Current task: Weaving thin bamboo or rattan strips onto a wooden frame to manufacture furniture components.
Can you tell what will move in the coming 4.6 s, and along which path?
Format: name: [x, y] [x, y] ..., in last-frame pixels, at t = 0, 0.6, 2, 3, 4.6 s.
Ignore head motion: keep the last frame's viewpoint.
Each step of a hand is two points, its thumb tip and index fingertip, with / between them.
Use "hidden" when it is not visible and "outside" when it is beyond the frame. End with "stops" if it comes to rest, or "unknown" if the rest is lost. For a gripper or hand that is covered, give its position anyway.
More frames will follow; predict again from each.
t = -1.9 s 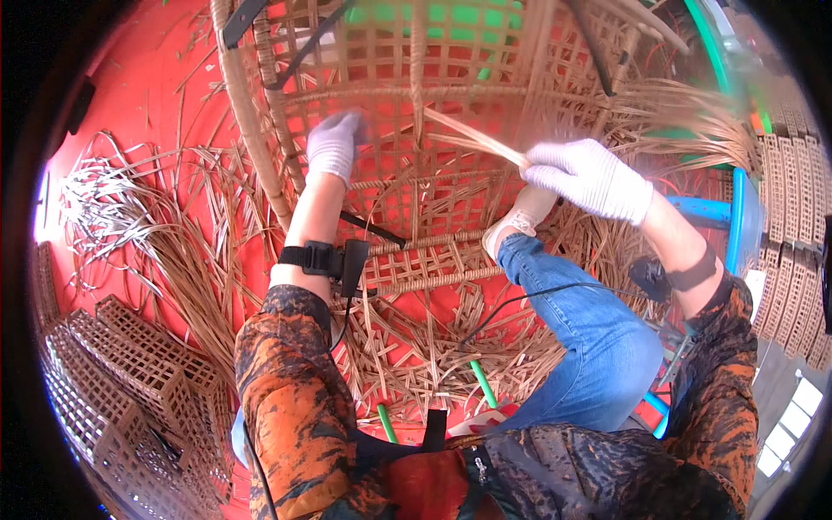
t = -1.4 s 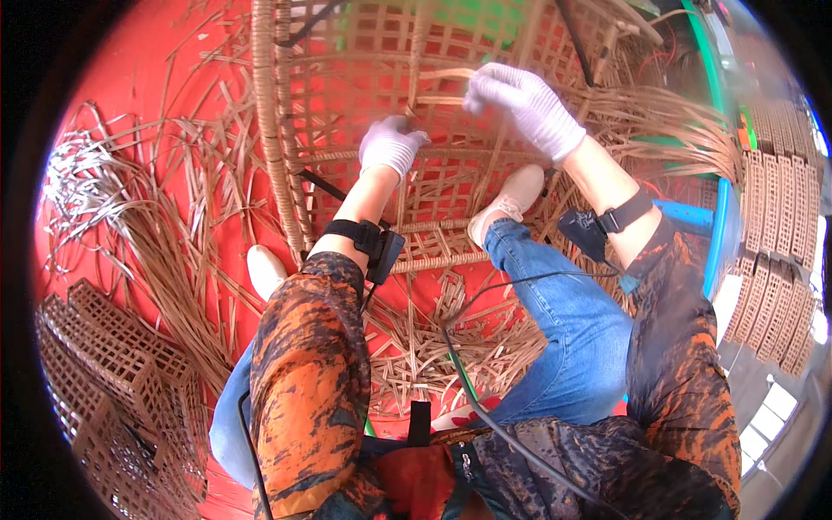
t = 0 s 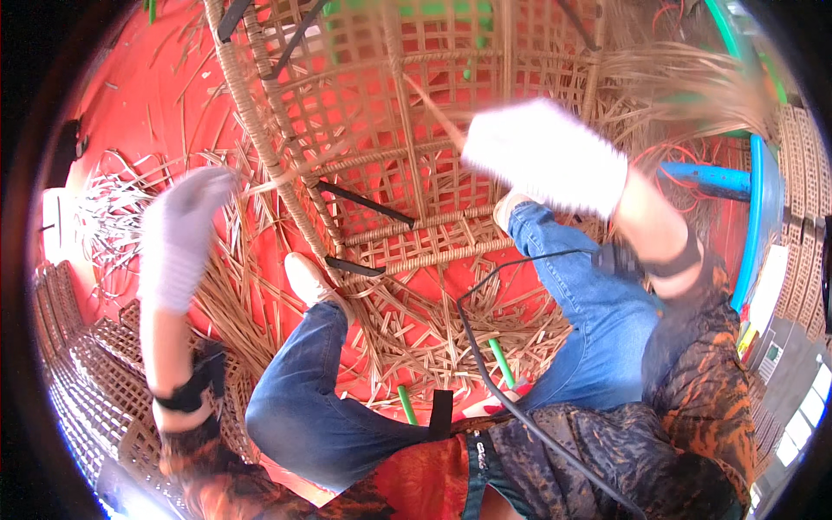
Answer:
thin tan rattan weaving strip: [435, 112] [376, 283] [581, 189] [375, 120] [443, 205]
woven rattan chair frame with black braces: hidden hidden hidden [104, 131] [124, 103]
left hand: [207, 181]/[208, 181] [390, 84]/[380, 85] [385, 97]/[382, 91] [386, 118]/[394, 126] unknown
right hand: [470, 176]/[486, 165] [432, 372]/[442, 354] [738, 287]/[740, 304] [412, 104]/[419, 110] [477, 275]/[483, 263]

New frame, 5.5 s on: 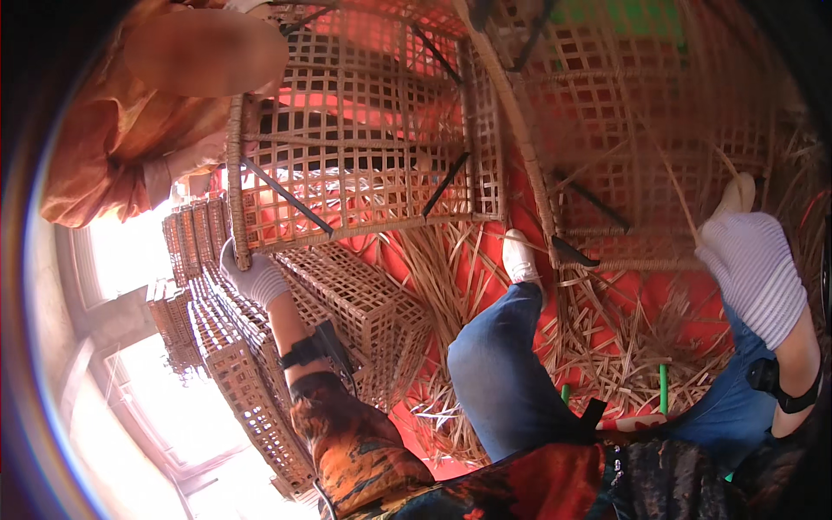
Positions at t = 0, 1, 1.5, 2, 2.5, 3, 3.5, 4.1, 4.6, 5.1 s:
thin tan rattan weaving strip: [673, 182] [657, 168] [654, 161] [655, 193] [678, 173] [766, 184] [644, 162] [643, 107] [638, 156] [647, 49]
woven rattan chair frame with black braces: [358, 130] [379, 107] [380, 114] [372, 132] stops
left hand: [250, 257]/[235, 243] [297, 127]/[259, 129] [286, 103]/[268, 118] outside [626, 111]/[634, 131] [638, 149]/[638, 143] [672, 191]/[666, 184] [630, 112]/[618, 105] [636, 118]/[618, 108] [628, 122]/[628, 130]
right hand: [709, 251]/[723, 251] [680, 245]/[697, 241] [680, 251]/[695, 244] [667, 235]/[687, 234] [672, 277]/[685, 268] unknown

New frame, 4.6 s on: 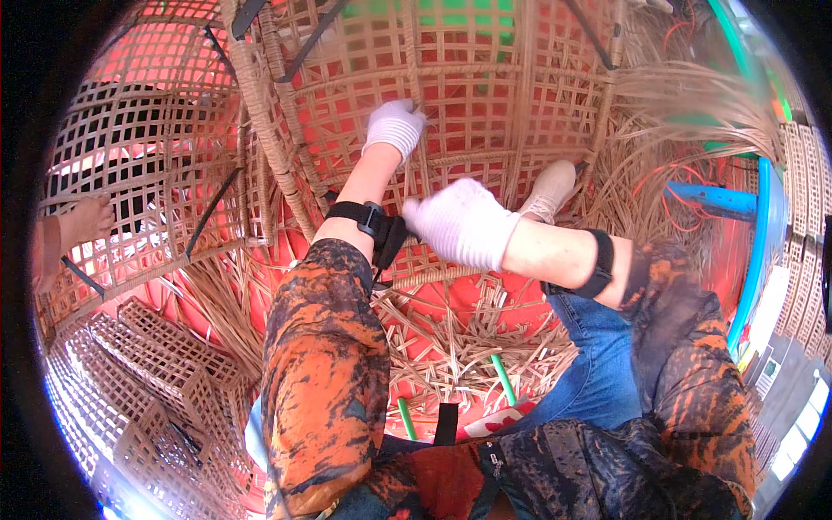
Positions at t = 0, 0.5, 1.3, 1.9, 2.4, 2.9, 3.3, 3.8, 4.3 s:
thin tan rattan weaving strip: [421, 162] [453, 37] [427, 120] [400, 166] [393, 192] [408, 205] [400, 207] stops
left hand: [424, 116]/[403, 107] [415, 120]/[414, 130] [421, 121]/[419, 130] [329, 149]/[334, 152] [115, 202]/[115, 197] [79, 209]/[74, 192] [113, 211]/[108, 193] [146, 213]/[131, 196] [175, 215]/[172, 211]
right hand: [430, 225]/[432, 220] outside [423, 103]/[424, 108] [408, 111]/[421, 109] [421, 108]/[433, 102] stops

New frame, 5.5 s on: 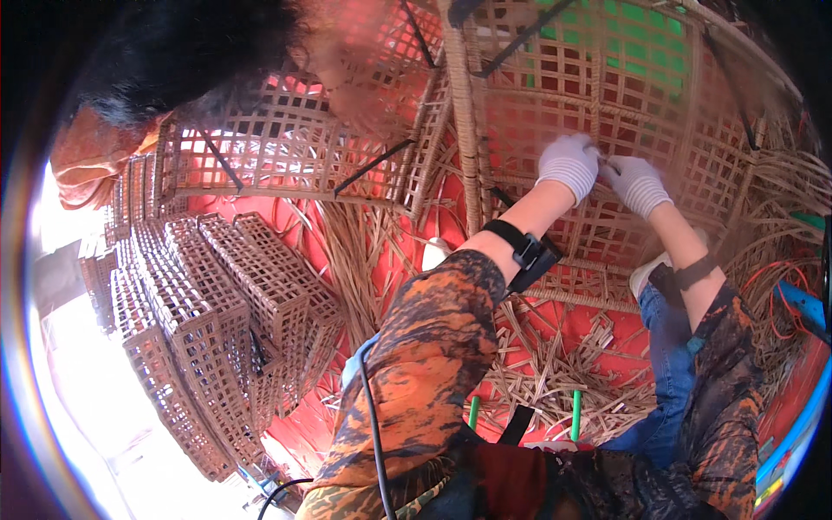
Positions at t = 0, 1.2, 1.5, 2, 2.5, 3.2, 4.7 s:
thin tan rattan weaving strip: [598, 175] [599, 230] [593, 237] [637, 230] [681, 256] [592, 195] [587, 194]
left hand: [597, 150]/[588, 147] [600, 162]/[590, 162] [594, 165]/[586, 167] [594, 170]/[589, 173] [591, 181]/[588, 181] [592, 199]/[590, 203] [581, 147]/[583, 154]
right hand: [607, 166]/[614, 169] [585, 295]/[597, 290] [576, 330]/[584, 320] [598, 376]/[594, 367] [767, 304]/[771, 315] [615, 174]/[620, 180] [612, 181]/[611, 173]

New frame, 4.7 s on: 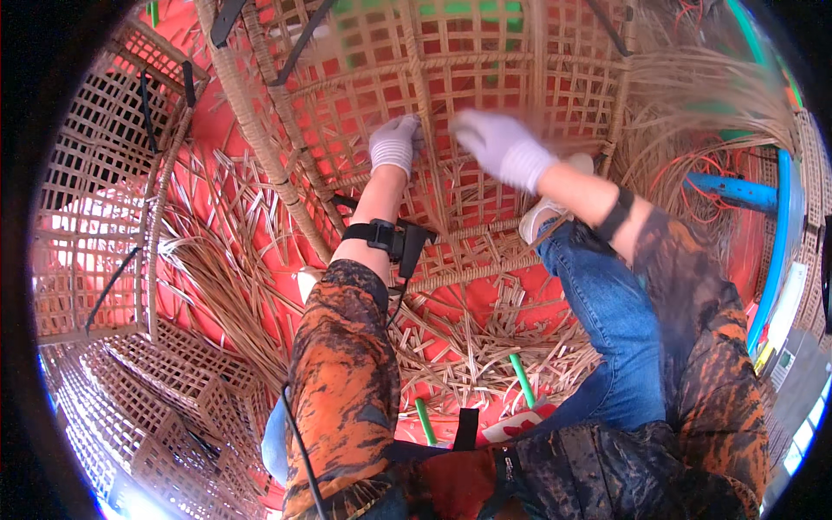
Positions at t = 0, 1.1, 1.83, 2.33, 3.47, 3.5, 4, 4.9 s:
thin tan rattan weaving strip: [435, 162] [432, 258] [418, 293] [446, 228] [441, 242] [441, 243] [419, 215] [410, 334]
left hand: [415, 115]/[421, 121] [424, 118]/[431, 131] [415, 121]/[424, 130] [425, 133]/[433, 146] [423, 127]/[419, 133] [423, 129]/[419, 134] [411, 141]/[410, 139] [432, 138]/[428, 128]
right hand: [456, 139]/[454, 130] [445, 114]/[437, 110] [469, 191]/[464, 186] [434, 134]/[440, 121] [434, 130]/[419, 125] [435, 132]/[420, 127] [441, 142]/[446, 136] [439, 474]/[446, 451]

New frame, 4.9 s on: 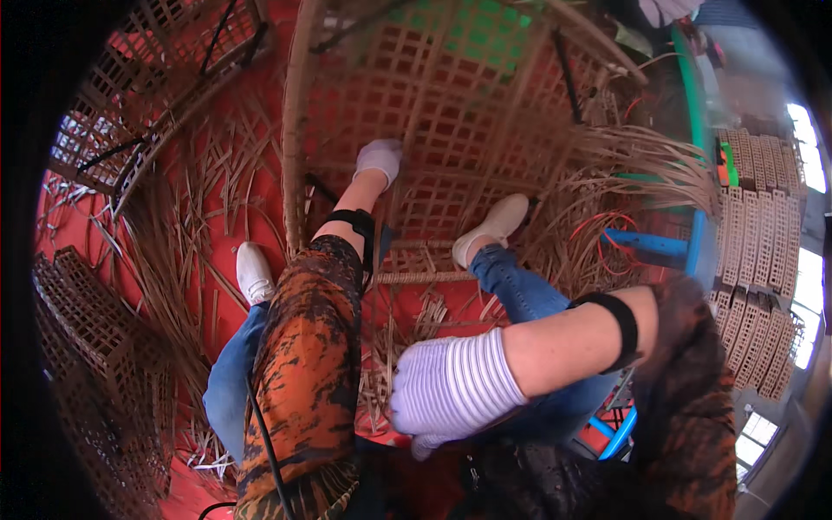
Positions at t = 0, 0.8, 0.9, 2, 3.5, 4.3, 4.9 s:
thin tan rattan weaving strip: [393, 279] [357, 259] [356, 259] [411, 229] [380, 175] [359, 284] [386, 181]
left hand: [401, 153]/[398, 145] [392, 155]/[386, 155] [393, 156]/[386, 157] [413, 167]/[395, 154] [376, 146]/[366, 138] [384, 161]/[387, 156] [381, 157]/[367, 148]
right hand: [410, 424]/[412, 405] [408, 155]/[399, 151] [409, 156]/[401, 154] [429, 317]/[426, 310] [410, 188]/[411, 188] [419, 167]/[415, 159] [400, 169]/[400, 162]

